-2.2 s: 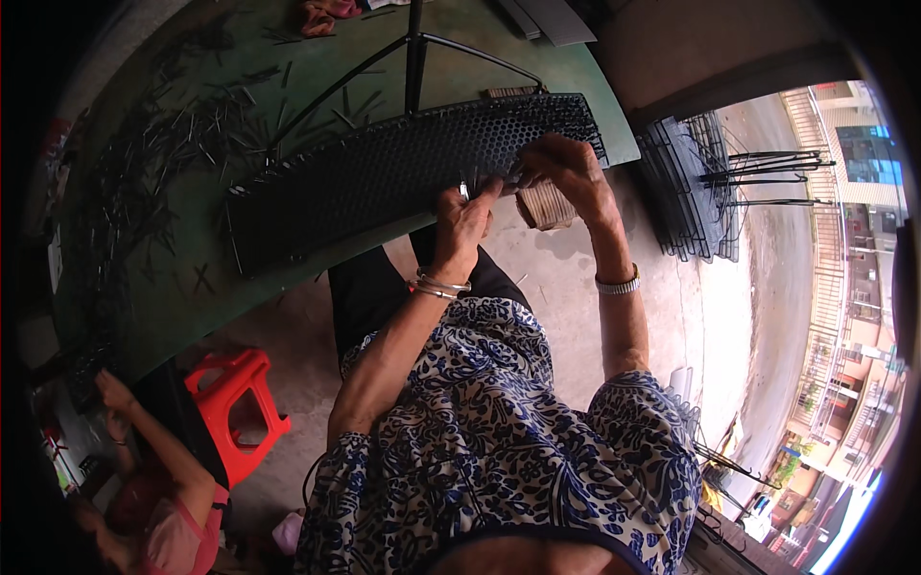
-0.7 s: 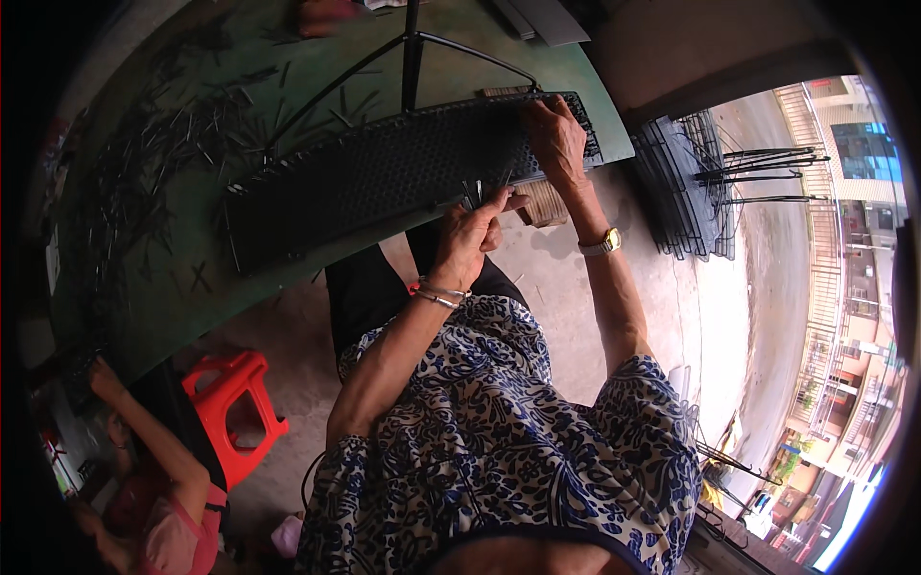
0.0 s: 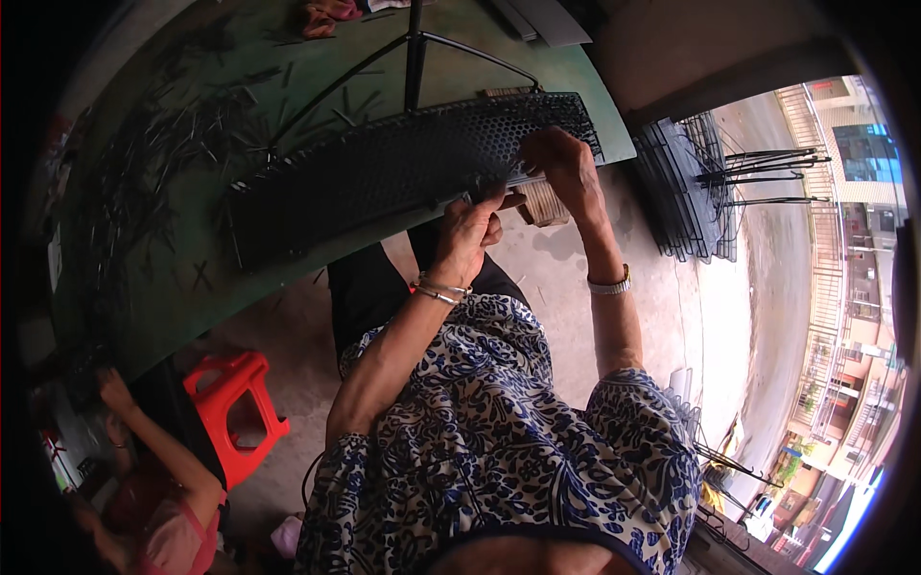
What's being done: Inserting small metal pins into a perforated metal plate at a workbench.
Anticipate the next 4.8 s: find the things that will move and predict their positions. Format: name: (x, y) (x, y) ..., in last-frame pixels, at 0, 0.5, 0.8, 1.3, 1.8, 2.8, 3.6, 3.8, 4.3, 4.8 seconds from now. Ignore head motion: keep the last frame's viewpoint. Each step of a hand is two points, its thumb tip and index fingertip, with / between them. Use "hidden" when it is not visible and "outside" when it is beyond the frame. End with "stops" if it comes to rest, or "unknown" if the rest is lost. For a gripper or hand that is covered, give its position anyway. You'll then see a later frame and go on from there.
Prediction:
left hand: (502, 188)/(504, 194) (489, 188)/(501, 192) (496, 190)/(506, 191) (496, 190)/(506, 191) (505, 195)/(516, 196) (504, 193)/(516, 201) (514, 192)/(522, 201) (518, 196)/(521, 204) (495, 189)/(506, 195) (498, 191)/(511, 192)
right hand: (529, 147)/(525, 145) (537, 105)/(541, 106) (527, 107)/(530, 107) (512, 149)/(510, 142) (529, 173)/(522, 166) (560, 116)/(560, 113) (533, 153)/(531, 147) (527, 176)/(519, 174) (550, 112)/(555, 114) (513, 177)/(508, 175)

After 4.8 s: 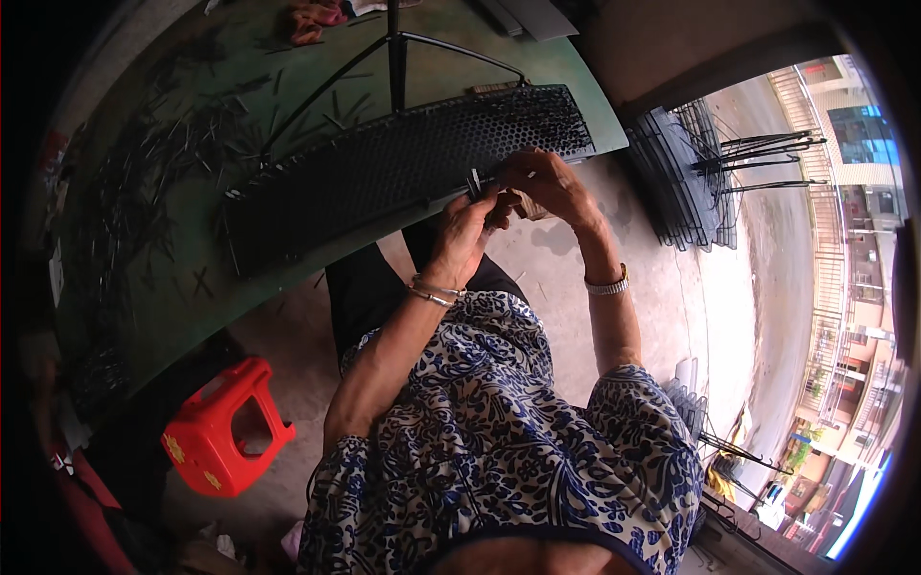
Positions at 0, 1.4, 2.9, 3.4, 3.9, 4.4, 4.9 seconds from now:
small bunch of metal pins: (475, 184) (456, 174) (475, 183) stops
left hand: (492, 187)/(505, 187) (478, 168)/(495, 172) (491, 184)/(504, 193) (491, 187)/(506, 189) (498, 191)/(512, 195) (490, 181)/(502, 197) (491, 185)/(511, 191)
right hand: (506, 172)/(501, 170) (497, 196)/(495, 181) (535, 113)/(535, 109) (515, 149)/(516, 142) (513, 173)/(506, 172) (525, 100)/(531, 95) (509, 102)/(512, 94)

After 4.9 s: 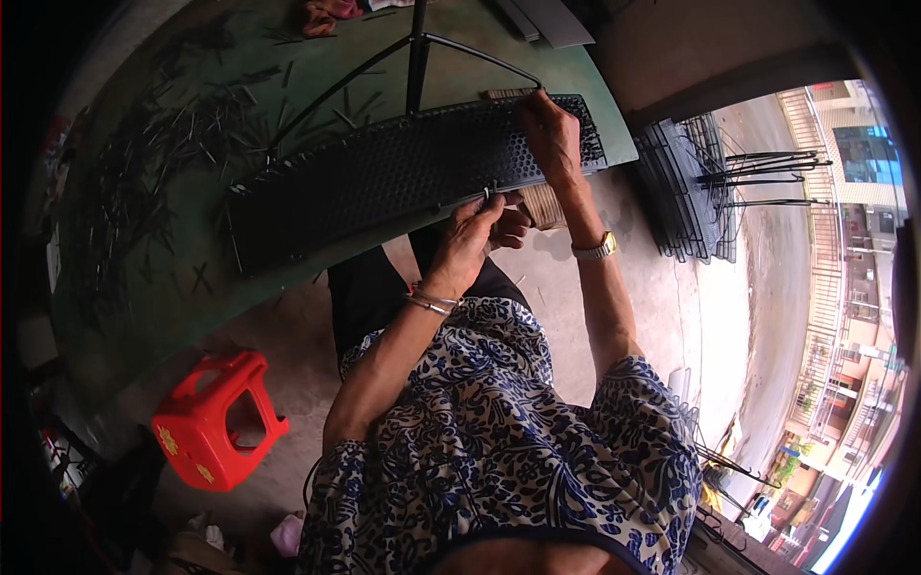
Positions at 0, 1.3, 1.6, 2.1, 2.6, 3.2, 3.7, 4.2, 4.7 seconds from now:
left hand: (499, 193)/(519, 200) (492, 179)/(514, 170) (499, 190)/(519, 188) (497, 210)/(516, 212) (485, 222)/(502, 223) (436, 248)/(456, 243) (394, 261)/(418, 250) (284, 266)/(322, 244) (187, 204)/(183, 157)
right hand: (520, 109)/(524, 101) (532, 184)/(523, 184) (556, 146)/(554, 144) (551, 123)/(551, 121) (547, 120)/(548, 118) (537, 119)/(540, 120) (532, 119)/(535, 115) (522, 136)/(521, 132) (471, 162)/(466, 151)

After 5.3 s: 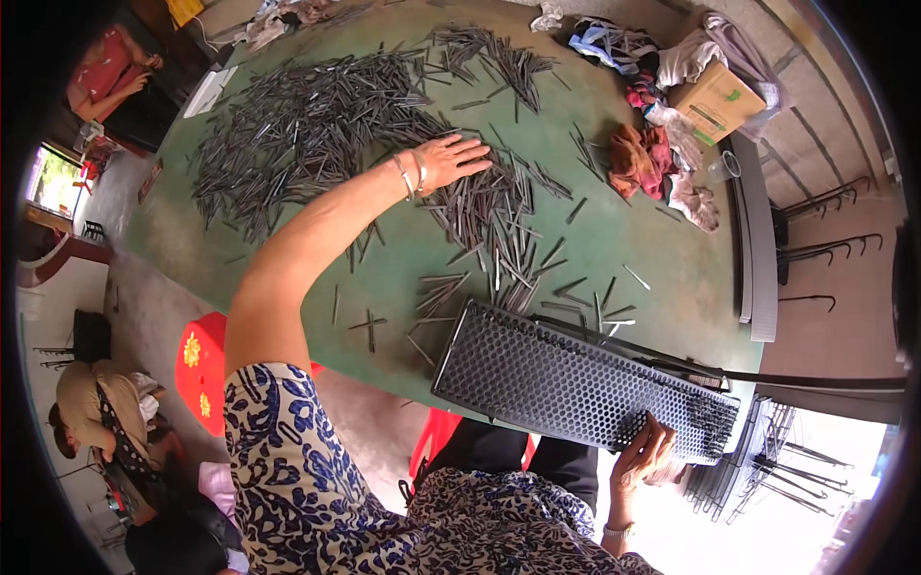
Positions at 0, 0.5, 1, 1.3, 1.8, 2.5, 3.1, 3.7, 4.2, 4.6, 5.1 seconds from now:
large bundle of metal pins: hidden hidden hidden hidden hidden (452, 196) (450, 195) (443, 196) (416, 217) (425, 226) (421, 235)
left hand: (417, 187)/(489, 161) (427, 195)/(470, 175) (434, 204)/(428, 179) (382, 233)/(355, 225) (447, 213)/(441, 219) (446, 166)/(458, 178) (422, 154)/(426, 159) (419, 171)/(434, 181) (405, 194)/(407, 201) (440, 238)/(419, 221) (444, 246)/(423, 218)
right hand: (649, 428)/(651, 417) (653, 429)/(653, 417) (588, 372)/(584, 346) (501, 177)/(508, 163) (514, 183)/(520, 178) (448, 194)/(451, 192) (470, 175)/(471, 174) (454, 186)/(443, 185) (415, 217)/(440, 208) (383, 227)/(413, 203) (401, 220)/(412, 200)

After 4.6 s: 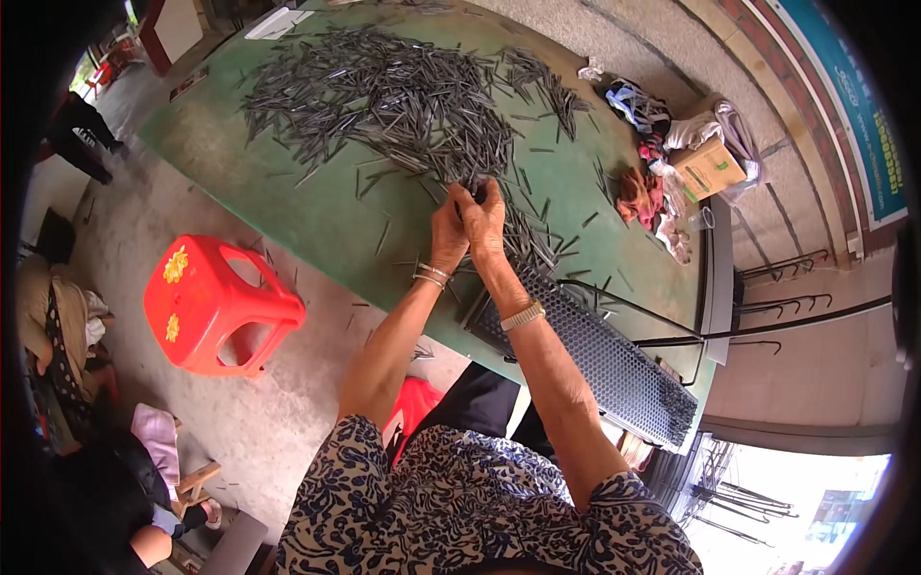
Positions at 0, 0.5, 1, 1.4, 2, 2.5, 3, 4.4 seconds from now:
large bundle of metal pins: (473, 196) (469, 201) (431, 178) (409, 185) (452, 202) (449, 202) (475, 232) (459, 229)
left hand: (479, 211)/(464, 192) (484, 216)/(471, 190) (437, 146)/(434, 153) (413, 151)/(411, 158) (451, 169)/(448, 178) (445, 174)/(448, 179) (477, 202)/(491, 204) (480, 232)/(479, 233)
right hand: (448, 182)/(469, 174) (465, 181)/(471, 171) (446, 276)/(416, 254) (457, 262)/(429, 231) (473, 218)/(469, 219) (494, 229)/(491, 228) (508, 218)/(506, 216) (487, 201)/(489, 197)

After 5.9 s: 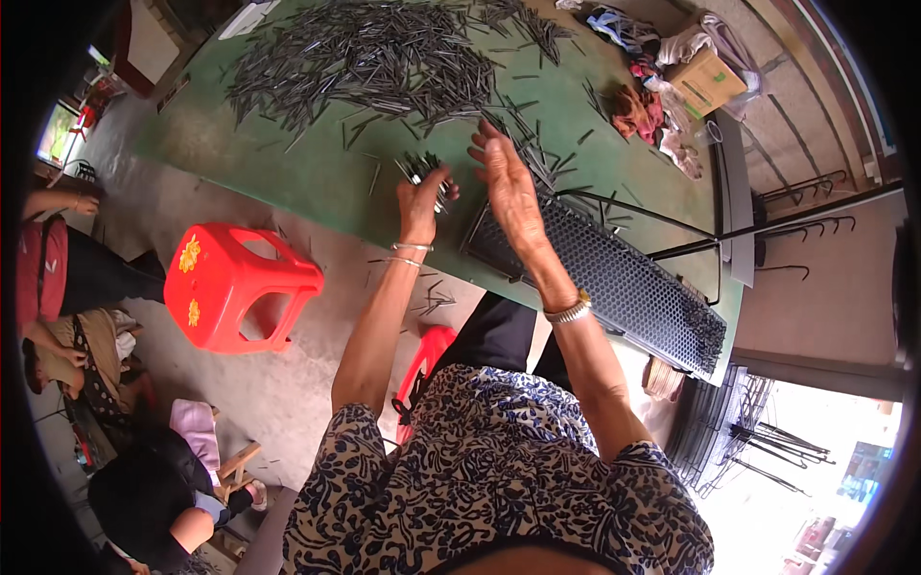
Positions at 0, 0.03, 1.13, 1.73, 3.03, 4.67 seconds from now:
large bundle of metal pins: (427, 178) (428, 174) (618, 262) (630, 277) (633, 352) (637, 362)
left hand: (448, 170)/(447, 170) (445, 163)/(447, 166) (635, 226)/(633, 237) (648, 249)/(644, 251) (645, 364)/(645, 369) (655, 366)/(653, 364)
right hand: (484, 150)/(476, 136) (499, 146)/(485, 134) (643, 259)/(649, 251) (630, 317)/(639, 312) (656, 363)/(651, 360) (711, 339)/(712, 337)

